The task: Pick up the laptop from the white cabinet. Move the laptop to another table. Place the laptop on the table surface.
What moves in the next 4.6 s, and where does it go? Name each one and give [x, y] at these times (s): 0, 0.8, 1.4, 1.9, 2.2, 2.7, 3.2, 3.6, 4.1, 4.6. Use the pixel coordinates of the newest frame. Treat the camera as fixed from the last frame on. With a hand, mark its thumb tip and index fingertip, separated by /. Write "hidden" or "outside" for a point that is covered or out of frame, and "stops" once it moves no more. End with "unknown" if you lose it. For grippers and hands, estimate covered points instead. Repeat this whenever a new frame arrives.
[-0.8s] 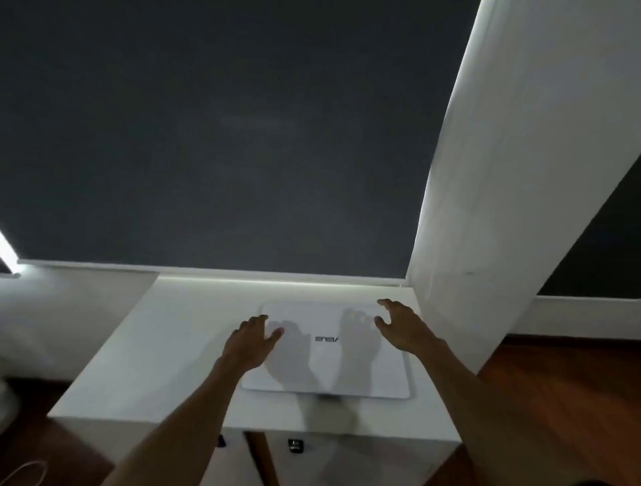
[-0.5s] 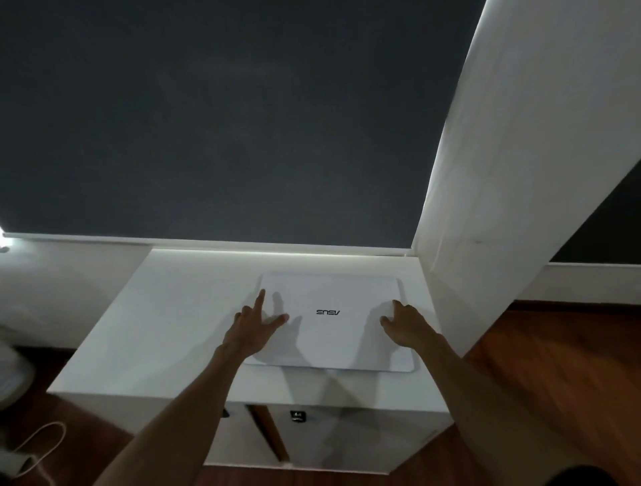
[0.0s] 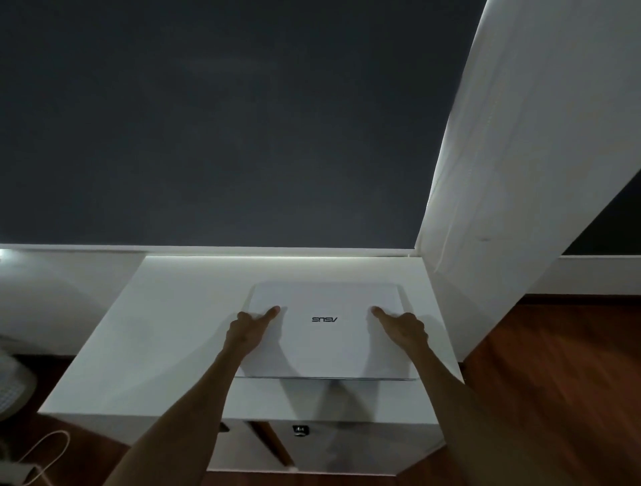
white ASUS laptop: [325, 328] [411, 258] outside hidden hidden hidden hidden outside outside outside
left hand: [278, 308]/[248, 320] [328, 202]/[314, 215] outside unknown
right hand: [374, 308]/[398, 325] [517, 237]/[526, 256] unknown

